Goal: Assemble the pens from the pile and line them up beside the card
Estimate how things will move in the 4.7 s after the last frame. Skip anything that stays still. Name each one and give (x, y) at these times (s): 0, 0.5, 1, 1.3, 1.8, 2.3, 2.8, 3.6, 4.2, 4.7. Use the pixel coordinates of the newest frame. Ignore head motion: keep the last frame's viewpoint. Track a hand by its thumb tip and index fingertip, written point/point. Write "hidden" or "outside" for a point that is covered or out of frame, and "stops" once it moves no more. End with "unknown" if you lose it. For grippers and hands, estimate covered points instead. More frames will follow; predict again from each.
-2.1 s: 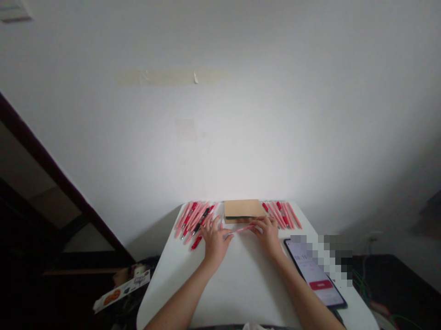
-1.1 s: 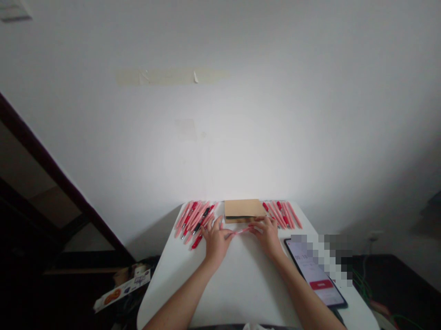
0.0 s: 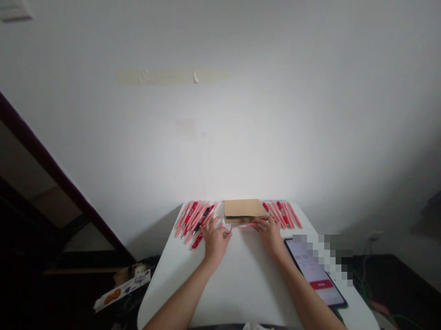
pink pen barrel: (247, 225) (247, 225) (243, 231) (243, 232) (243, 233) (242, 232) (242, 232) (248, 225) (249, 228) (248, 235)

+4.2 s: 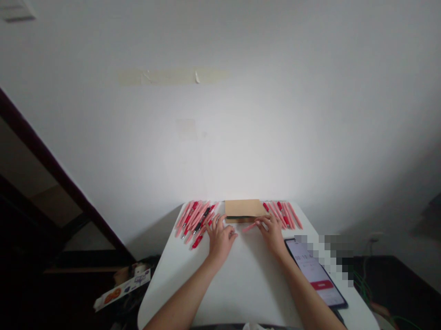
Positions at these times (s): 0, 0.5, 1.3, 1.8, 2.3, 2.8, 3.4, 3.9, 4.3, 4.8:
pink pen barrel: (249, 228) (249, 235) (244, 233) stops
white pen refill: hidden hidden hidden hidden hidden hidden (220, 215) (220, 216) (231, 218) (240, 229)
pink pen grip section: hidden hidden hidden hidden hidden hidden (221, 227) (220, 226) (225, 228) (232, 234)
left hand: (235, 235)/(234, 234) (236, 237)/(237, 234) (240, 239)/(239, 242) (239, 237)/(236, 241) (240, 239)/(237, 243) (239, 237)/(236, 239) (221, 228)/(220, 229) (219, 225)/(219, 230) (225, 225)/(224, 227) (234, 231)/(233, 232)
right hand: (258, 220)/(255, 221) (254, 225)/(252, 227) (252, 225)/(253, 225) (253, 230)/(251, 229) (254, 229)/(252, 228) (255, 230)/(252, 229) (254, 233)/(250, 234) (254, 232)/(250, 234) (254, 229)/(251, 229) (251, 229)/(247, 223)

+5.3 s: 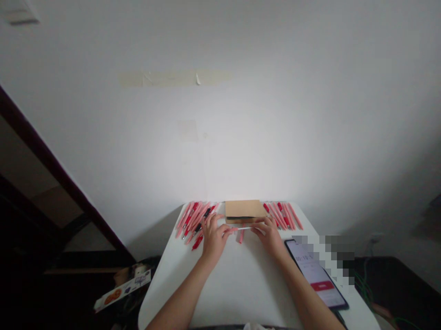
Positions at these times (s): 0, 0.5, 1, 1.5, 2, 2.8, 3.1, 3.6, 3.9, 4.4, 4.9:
white pen refill: (242, 229) (242, 225) (244, 223) (244, 223) (244, 222) (245, 222) (242, 227) (240, 231) (239, 230) (230, 228) (231, 229)
left hand: (231, 230)/(230, 230) (225, 227)/(225, 227) (223, 226)/(223, 226) (224, 225)/(223, 226) (222, 227)/(222, 227) (222, 230)/(220, 230) (228, 230)/(227, 227) (231, 232)/(232, 232) (229, 232)/(230, 233) (225, 232)/(226, 236) (226, 236)/(226, 240)

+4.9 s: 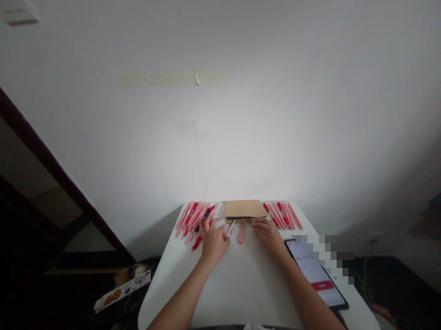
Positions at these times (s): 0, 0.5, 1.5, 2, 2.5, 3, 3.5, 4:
pink pen grip section: hidden hidden (223, 228) (225, 231) (237, 236) (239, 235) (238, 232) (238, 231)
left hand: (226, 236)/(226, 240) (226, 236)/(225, 239) (221, 230)/(219, 231) (225, 229)/(224, 232) (237, 235)/(237, 238) (234, 236)/(234, 234) (232, 231)/(233, 231) (233, 230)/(234, 230)
right hand: (255, 228)/(251, 228) (255, 228)/(251, 228) (256, 231)/(251, 232) (255, 231)/(251, 231) (247, 235)/(244, 231) (248, 232)/(246, 231) (247, 231)/(246, 233) (246, 232)/(245, 234)

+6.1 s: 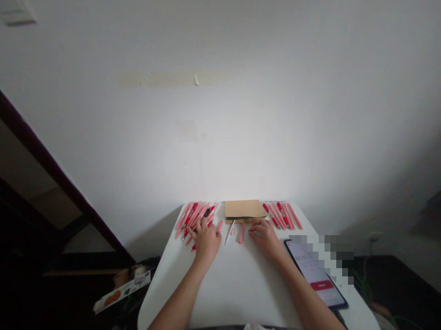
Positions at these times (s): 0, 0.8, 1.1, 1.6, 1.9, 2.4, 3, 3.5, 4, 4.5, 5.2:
left hand: (215, 232)/(216, 232) (221, 229)/(221, 226) (232, 235)/(234, 233) (236, 238)/(237, 237) (236, 238)/(237, 238) (226, 230)/(228, 232) (221, 231)/(223, 232) (220, 232)/(224, 230) (221, 230)/(223, 230) (218, 224)/(214, 215) (218, 225)/(216, 218)
right hand: (251, 232)/(248, 232) (248, 232)/(247, 233) (245, 234)/(243, 235) (242, 237)/(240, 238) (241, 238)/(239, 239) (243, 235)/(242, 234) (245, 234)/(243, 234) (245, 234)/(243, 235) (245, 234)/(244, 235) (251, 233)/(247, 233) (251, 233)/(247, 232)

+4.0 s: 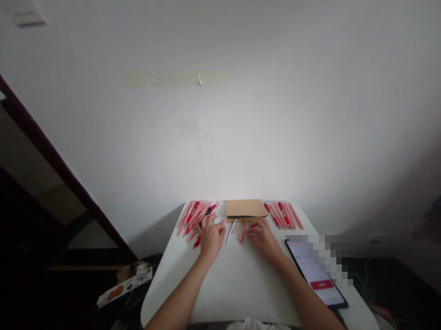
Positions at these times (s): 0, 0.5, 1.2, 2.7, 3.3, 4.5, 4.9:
small pink pen clicker piece: (234, 230) (234, 230) (234, 230) hidden hidden (237, 221) (237, 224)
left hand: (223, 228)/(225, 229) (219, 222)/(216, 214) (219, 224)/(217, 217) (232, 232)/(232, 232) (231, 231)/(231, 232) (230, 231)/(231, 232) (229, 228)/(231, 229)
right hand: (246, 232)/(245, 234) (252, 231)/(248, 231) (252, 232)/(248, 231) (242, 228)/(238, 228) (240, 228)/(234, 228) (244, 225)/(240, 226) (248, 225)/(244, 227)

